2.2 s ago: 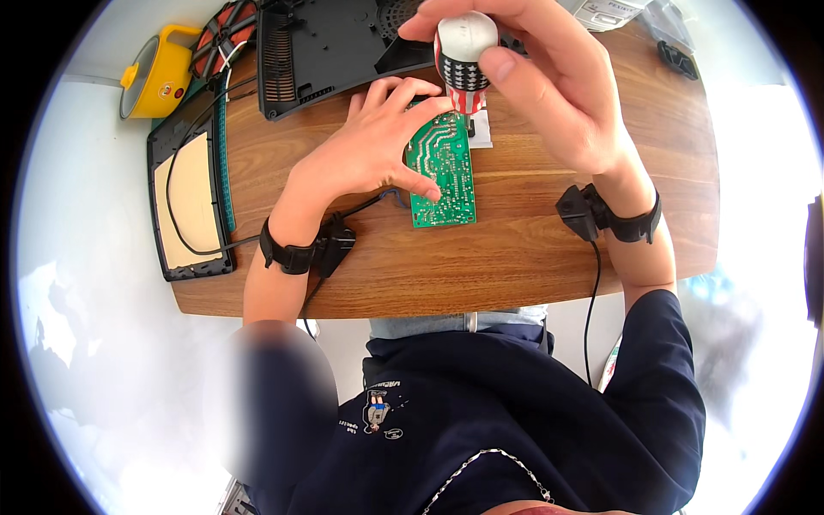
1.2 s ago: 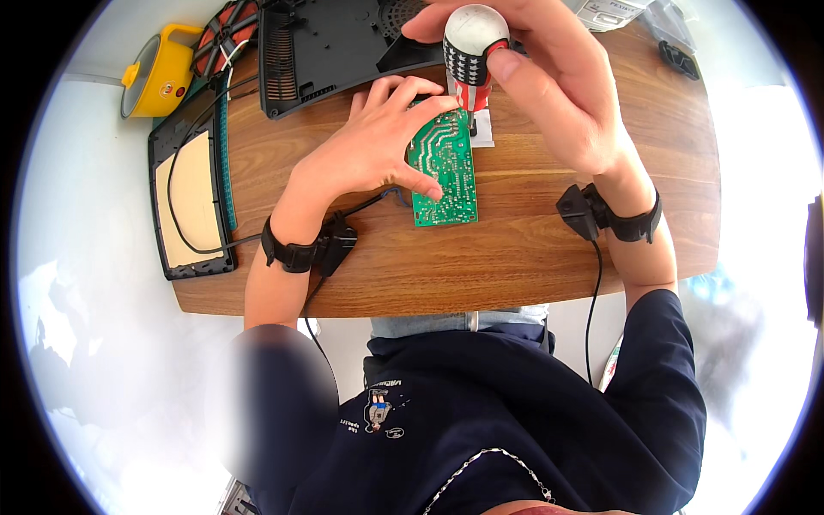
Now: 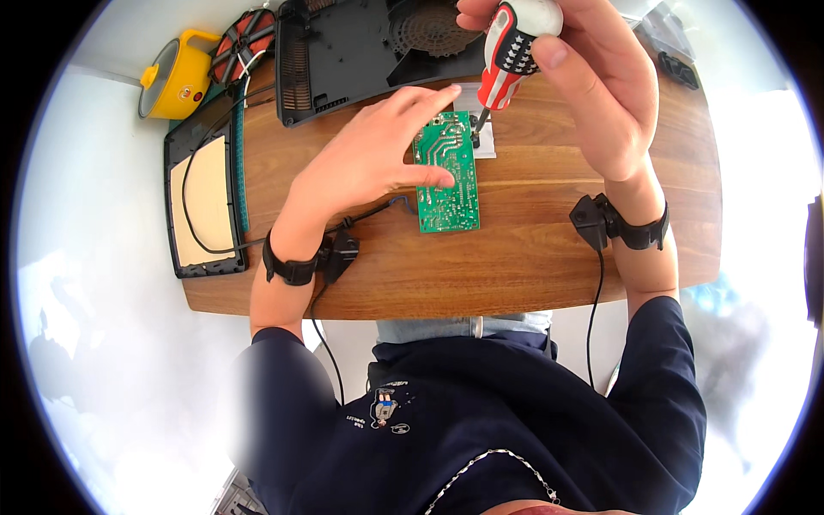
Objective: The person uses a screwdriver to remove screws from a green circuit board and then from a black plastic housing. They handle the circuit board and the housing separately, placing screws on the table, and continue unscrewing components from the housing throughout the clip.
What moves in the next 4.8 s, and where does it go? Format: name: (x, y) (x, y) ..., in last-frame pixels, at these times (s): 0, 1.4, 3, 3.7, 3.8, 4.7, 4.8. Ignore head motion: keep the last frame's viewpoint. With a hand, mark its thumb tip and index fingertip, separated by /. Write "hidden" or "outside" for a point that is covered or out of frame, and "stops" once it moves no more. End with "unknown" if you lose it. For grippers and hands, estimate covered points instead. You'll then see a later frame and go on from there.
stars-and-stripes screwdriver: (510, 62) (523, 126) (655, 57) (609, 67) (585, 75) (597, 55) (582, 68)
left hand: (451, 177)/(453, 97) (456, 140)/(457, 135) (461, 113)/(467, 129) (458, 127)/(469, 132) (453, 127)/(464, 132) (426, 144)/(427, 119) (419, 163)/(419, 121)
right hand: (545, 42)/outside (483, 135)/(470, 121) (644, 58)/(647, 59) (596, 77)/(597, 77) (582, 87)/(582, 85) (569, 63)/(581, 55) (554, 81)/(565, 68)

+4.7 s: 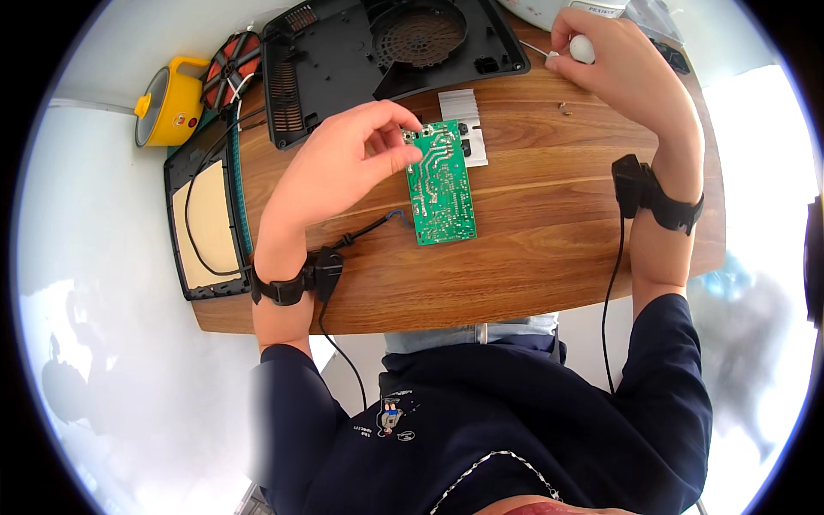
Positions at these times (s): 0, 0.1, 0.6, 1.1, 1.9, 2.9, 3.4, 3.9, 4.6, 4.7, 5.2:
stars-and-stripes screwdriver: (582, 50) (567, 65) (487, 145) (484, 147) (492, 93) (514, 65) (568, 54) (580, 75) (598, 114) (565, 118) (527, 126)
green circuit board: (440, 182) (440, 182) (440, 182) (437, 179) (411, 136) (365, 76) (375, 56) (390, 142) (472, 190) (468, 183) (469, 184)
silver aluminium heat sink: (466, 125) (466, 125) (466, 125) (455, 111) (440, 131) (458, 96) (474, 29) (430, 43) (514, 144) (506, 137) (512, 165)
left hand: (416, 157)/(416, 131) (411, 176)/(408, 133) (446, 268)/(469, 157) (449, 232)/(458, 151) (402, 156)/(414, 120) (414, 149)/(402, 155) (275, 243)/(280, 163) (401, 92)/(432, 67) (482, 172)/(486, 147) (477, 167)/(482, 144) (477, 161)/(482, 140)
right hand: (554, 61)/(565, 51) (540, 81)/(550, 67) (490, 165)/(491, 142) (485, 163)/(486, 148) (459, 115)/(473, 108) (465, 87)/(475, 79) (526, 36)/(503, 12) (504, 53)/(477, 46) (703, 28)/outside (657, 15)/outside (511, 39)/(486, 71)

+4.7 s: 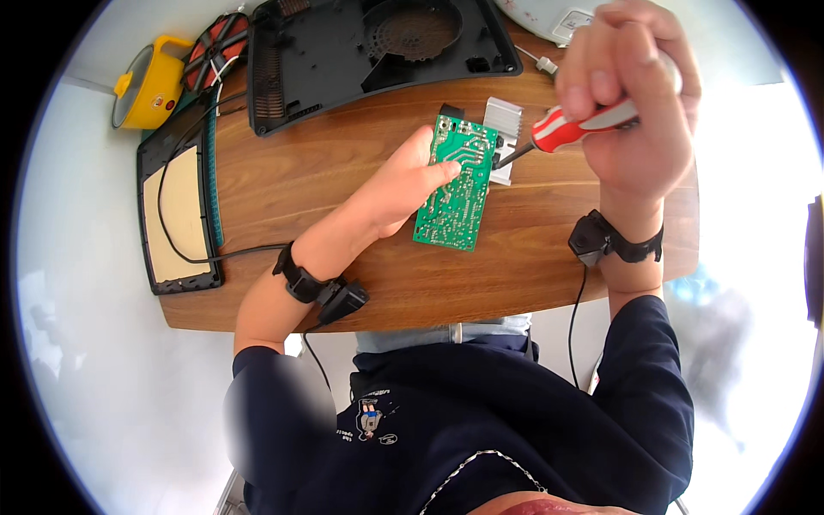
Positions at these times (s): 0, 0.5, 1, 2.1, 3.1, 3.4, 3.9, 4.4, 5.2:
stars-and-stripes screwdriver: (574, 125) (534, 129) (509, 138) (500, 142) (497, 162) (494, 146) (485, 135) (524, 149) (482, 134)
silver aluminium heat sink: (502, 138) (503, 168) (503, 174) (500, 131) hidden hidden (504, 163) (506, 150) (509, 129)
right hand: (679, 42)/(618, 12) (531, 41)/(497, 70) (535, 128)/(472, 123) (539, 187)/(495, 101) (538, 229)/(479, 152) (519, 210)/(467, 134) (509, 178)/(450, 107) (516, 192)/(472, 147) (495, 202)/(445, 113)

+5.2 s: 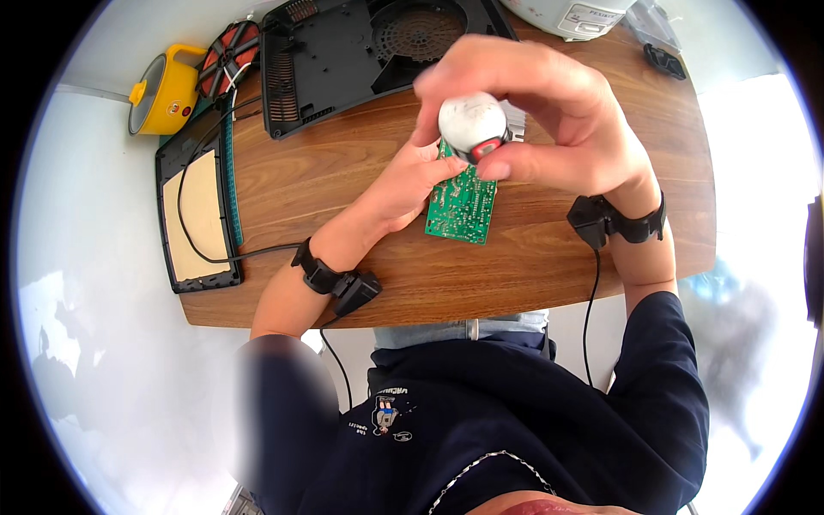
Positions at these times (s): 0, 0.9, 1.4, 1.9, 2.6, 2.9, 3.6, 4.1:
stars-and-stripes screwdriver: (474, 130) (498, 112) (484, 117) (485, 99) (521, 87) (550, 66) (551, 53) (565, 50)
green circuit board: (463, 188) (464, 182) (464, 183) (463, 181) (466, 179) (455, 170) (444, 159) (439, 158)
silver aluminium heat sink: (515, 125) (513, 156) (517, 125) (512, 160) (514, 152) (498, 129) (485, 114) (487, 119)
left hand: (467, 157)/(481, 130) (470, 158)/(484, 143) (469, 157)/(482, 140) (470, 160)/(485, 144) (471, 161)/(481, 144) (459, 152)/(463, 134) (442, 143)/(437, 118) (436, 143)/(419, 103)
right hand: (492, 196)/(435, 112) (533, 137)/(438, 58) (486, 179)/(431, 90) (493, 120)/(431, 44) (548, 102)/(470, 19) (583, 68)/outside (577, 39)/outside (589, 32)/outside

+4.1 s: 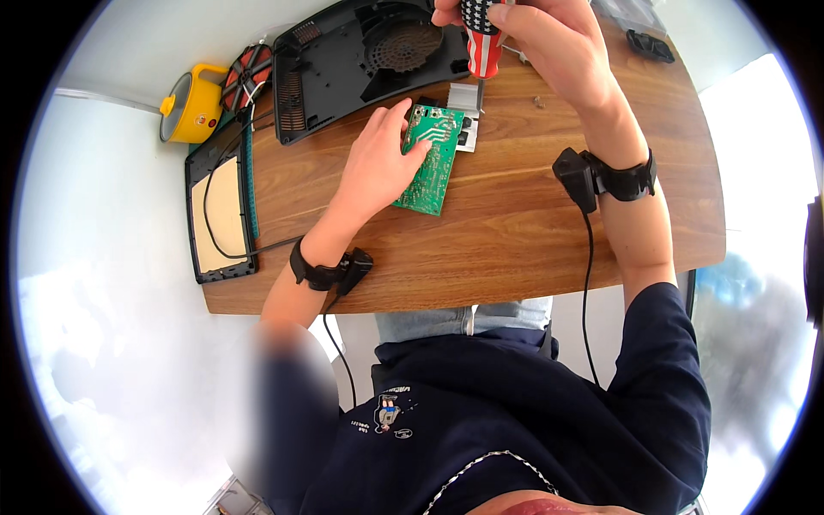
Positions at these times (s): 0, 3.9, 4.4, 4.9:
stars-and-stripes screwdriver: (484, 36) hidden (570, 21) (562, 25)
green circuit board: (430, 157) (431, 162) (437, 147) (435, 141)
left hand: (425, 143)/(409, 109) (455, 126)/(436, 109) (456, 181)/(429, 115) (441, 171)/(427, 111)

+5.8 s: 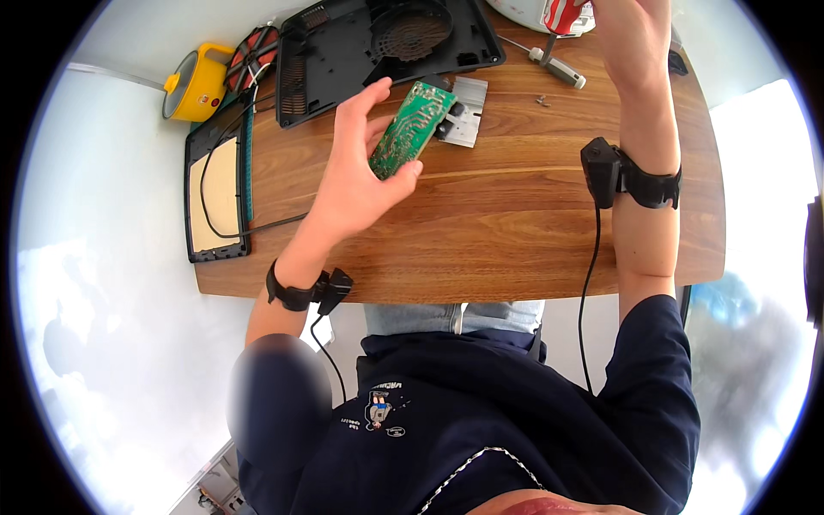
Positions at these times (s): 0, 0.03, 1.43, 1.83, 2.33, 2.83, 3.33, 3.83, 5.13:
stars-and-stripes screwdriver: (561, 15) (560, 15) (536, 1) (529, 15) (515, 13) (498, 21) (519, 7) (528, 15) outside
green circuit board: (412, 129) (406, 122) (331, 143) (203, 132) (226, 123) (219, 138) (219, 138) (219, 138) hidden
silver aluminium heat sink: (465, 111) (465, 111) (465, 111) (465, 111) (465, 111) (465, 111) (471, 93) (465, 90) hidden
left hand: (408, 160)/(384, 82) (403, 156)/(378, 78) (332, 177)/(326, 110) (220, 143)/(193, 122) (241, 127)/(216, 115) (262, 79)/(240, 70) (498, 153)/(457, 106) (436, 120)/(427, 96) (235, 91)/(213, 88)
right hand: outside outside outside outside outside (516, 7)/outside outside (557, 0)/outside unknown

